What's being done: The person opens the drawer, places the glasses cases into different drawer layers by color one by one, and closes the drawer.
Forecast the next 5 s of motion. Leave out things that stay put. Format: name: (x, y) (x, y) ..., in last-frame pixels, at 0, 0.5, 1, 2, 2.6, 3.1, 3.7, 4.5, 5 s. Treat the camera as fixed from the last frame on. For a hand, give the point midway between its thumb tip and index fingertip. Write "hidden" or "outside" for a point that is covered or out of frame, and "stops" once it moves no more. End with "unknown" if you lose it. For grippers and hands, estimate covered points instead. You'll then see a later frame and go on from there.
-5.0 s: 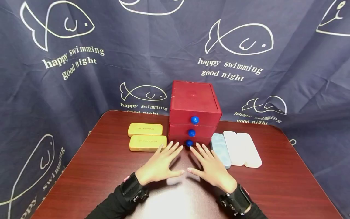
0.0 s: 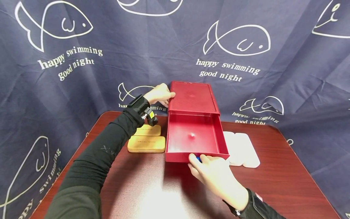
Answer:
right hand: (191, 162) (191, 165) (234, 130) (244, 145) (246, 149) (248, 151) stops

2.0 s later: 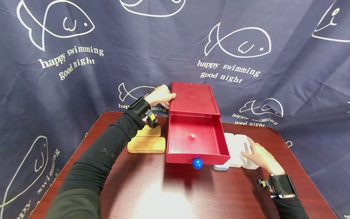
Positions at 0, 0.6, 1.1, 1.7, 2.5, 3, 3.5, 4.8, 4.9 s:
white glasses case: (246, 150) (248, 151) (251, 152) (254, 151) (256, 150) (255, 149) (263, 137) (285, 101) (286, 101)
right hand: (244, 146) (246, 150) (248, 152) (248, 153) (248, 153) (250, 153) (257, 142) (271, 118) (270, 117)

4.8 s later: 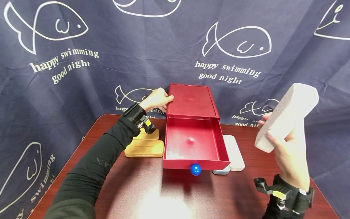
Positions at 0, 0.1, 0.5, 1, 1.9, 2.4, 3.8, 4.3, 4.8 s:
white glasses case: (287, 117) (289, 117) (293, 107) (248, 94) (193, 120) (191, 129) (191, 134) (191, 135) (189, 133)
right hand: (272, 122) (271, 121) (269, 115) (240, 105) (192, 123) (189, 131) (191, 140) stops

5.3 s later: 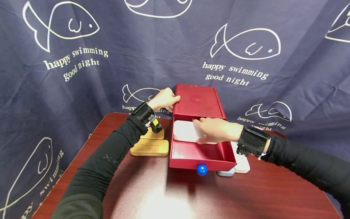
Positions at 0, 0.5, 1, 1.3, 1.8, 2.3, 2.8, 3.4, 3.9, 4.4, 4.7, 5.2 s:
right hand: (197, 138) (199, 137) (198, 132) (199, 132) (205, 136) (208, 129) (226, 122) (241, 126) (240, 141) (239, 149) (237, 153) (235, 154)

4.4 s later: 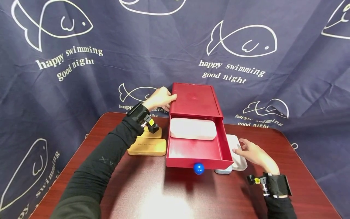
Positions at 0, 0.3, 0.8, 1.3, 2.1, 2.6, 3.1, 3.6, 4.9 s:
white glasses case: (236, 153) (236, 153) (238, 153) (239, 152) (240, 152) (242, 153) (244, 152) (252, 144) (280, 127)
right hand: (236, 148) (234, 151) (232, 152) (236, 153) (235, 154) (238, 155) (239, 154) (244, 144) (258, 124)

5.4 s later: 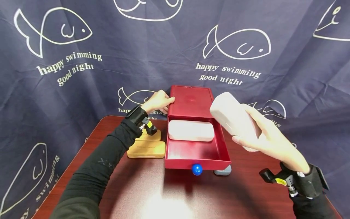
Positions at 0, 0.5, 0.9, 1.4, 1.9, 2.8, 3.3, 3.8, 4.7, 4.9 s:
white glasses case: (236, 121) (222, 128) (219, 134) (219, 138) (220, 139) (213, 143) (206, 144) (199, 145) (197, 148) (196, 148)
right hand: (236, 125) (219, 132) (217, 136) (216, 140) (215, 142) (212, 147) (205, 148) (199, 148) stops

